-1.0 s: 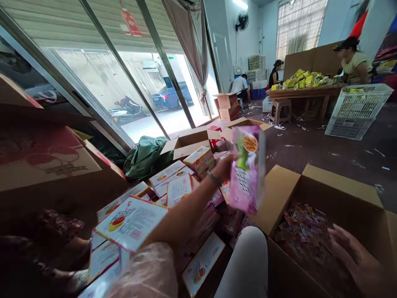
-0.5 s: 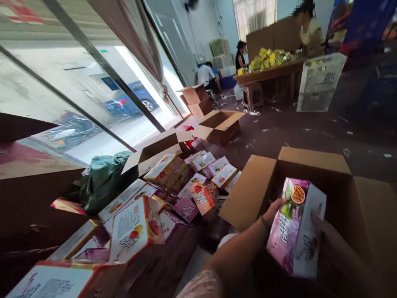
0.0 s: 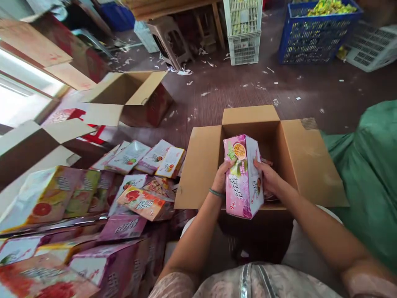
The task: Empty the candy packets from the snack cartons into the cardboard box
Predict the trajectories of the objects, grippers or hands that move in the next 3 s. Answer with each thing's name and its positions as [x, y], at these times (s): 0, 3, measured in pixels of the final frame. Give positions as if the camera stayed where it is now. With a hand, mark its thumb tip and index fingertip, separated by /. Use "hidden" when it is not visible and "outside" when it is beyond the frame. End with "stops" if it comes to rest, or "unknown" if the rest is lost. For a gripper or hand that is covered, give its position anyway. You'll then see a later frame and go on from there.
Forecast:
purple passion fruit snack carton: [243, 176] [250, 147]
left hand: [236, 161]/[239, 159] [206, 146]/[221, 138]
right hand: [250, 160]/[246, 165] [270, 160]/[271, 152]

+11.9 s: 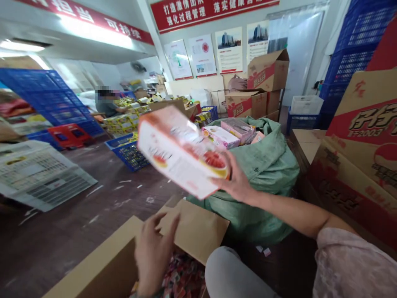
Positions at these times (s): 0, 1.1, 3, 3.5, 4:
orange grapefruit snack carton: [183, 152] [257, 157] hidden hidden hidden
left hand: [176, 214]/[168, 214] [249, 175]/[249, 172] unknown
right hand: [207, 182]/[219, 150] [277, 161]/[263, 147] unknown

